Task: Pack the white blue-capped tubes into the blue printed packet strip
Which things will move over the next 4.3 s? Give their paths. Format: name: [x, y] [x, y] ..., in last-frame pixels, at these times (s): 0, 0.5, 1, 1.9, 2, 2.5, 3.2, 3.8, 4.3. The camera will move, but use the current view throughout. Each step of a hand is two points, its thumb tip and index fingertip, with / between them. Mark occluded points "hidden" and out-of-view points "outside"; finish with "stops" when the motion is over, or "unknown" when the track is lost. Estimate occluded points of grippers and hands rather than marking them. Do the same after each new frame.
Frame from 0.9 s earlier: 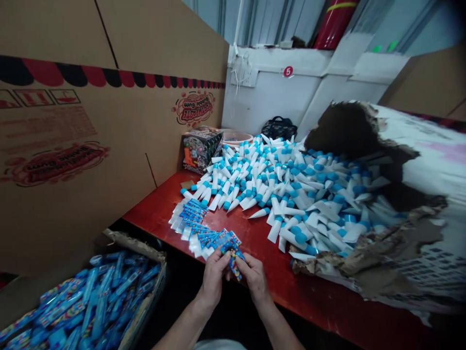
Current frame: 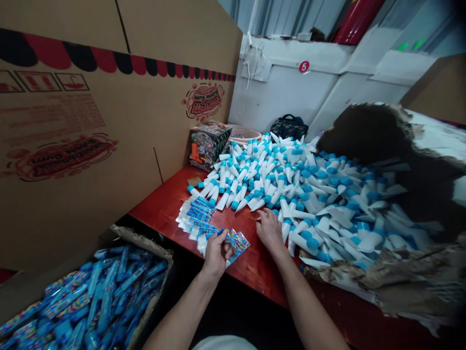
blue printed packet sleeve: [232, 248] [230, 251] [227, 246] [235, 249] [235, 251] [233, 255] [236, 255] [220, 248] [230, 254]
white tube with blue cap: [262, 217] [261, 227] [257, 252] [257, 296] [262, 305] [265, 265] [265, 257] [242, 267] [240, 270]
left hand: [228, 230]/[226, 242] [224, 236]/[223, 242] [233, 243]/[232, 243] [235, 252]/[235, 249] [233, 249]/[233, 247] [229, 251]/[229, 249] [233, 253]/[233, 251] [223, 248]/[232, 247] [232, 254]/[237, 257]
right hand: [258, 222]/[255, 217] [260, 222]/[259, 222] [264, 252]/[264, 244] [246, 257]/[243, 259] [247, 260]/[244, 263] [281, 243]/[278, 242] [283, 253]/[281, 246] [254, 273]/[249, 266] [240, 266]/[234, 265]

